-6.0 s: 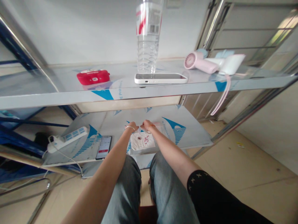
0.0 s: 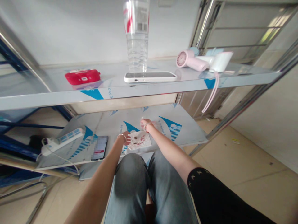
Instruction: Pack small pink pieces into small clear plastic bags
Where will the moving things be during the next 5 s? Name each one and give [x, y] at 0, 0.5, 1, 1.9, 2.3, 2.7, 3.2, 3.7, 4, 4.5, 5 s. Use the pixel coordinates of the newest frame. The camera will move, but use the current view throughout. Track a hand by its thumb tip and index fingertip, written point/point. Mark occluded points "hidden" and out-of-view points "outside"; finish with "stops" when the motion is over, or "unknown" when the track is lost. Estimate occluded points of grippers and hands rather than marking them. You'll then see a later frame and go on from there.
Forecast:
small clear plastic bag: hidden [136, 127] [133, 124] [135, 125] [133, 125] [133, 124] [135, 123] [137, 121] [136, 122] [136, 119] [135, 123]
left hand: [130, 134]/[131, 134] [135, 123]/[135, 121] [129, 117]/[129, 118] [134, 123]/[131, 121] [131, 121]/[129, 118] [128, 119]/[125, 119] [132, 121]/[132, 121] [135, 125]/[134, 125] [132, 120]/[133, 122] [135, 128]/[136, 128] [132, 126]/[133, 126]

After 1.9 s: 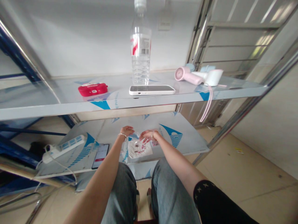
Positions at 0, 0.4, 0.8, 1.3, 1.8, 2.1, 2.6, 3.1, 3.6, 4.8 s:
small clear plastic bag: [136, 133] [135, 133] [135, 132] [137, 131] [138, 129] [138, 130] [137, 127] [136, 131] stops
left hand: [135, 131]/[133, 129] [133, 129]/[130, 126] [130, 127]/[127, 127] [134, 128]/[134, 129] [137, 133]/[136, 133] [134, 128]/[134, 130] [137, 136]/[137, 136] [133, 134]/[134, 134] stops
right hand: [140, 140]/[140, 139] [137, 137]/[137, 137] [140, 139]/[141, 138] [138, 140]/[138, 138] [138, 136]/[137, 134] [138, 137]/[137, 136] [138, 134]/[137, 132] stops

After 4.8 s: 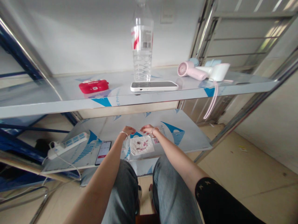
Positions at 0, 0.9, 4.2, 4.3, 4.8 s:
left hand: [135, 132]/[136, 132] [136, 132]/[137, 133] [127, 140]/[126, 140] [129, 139]/[128, 139] [138, 136]/[137, 135]

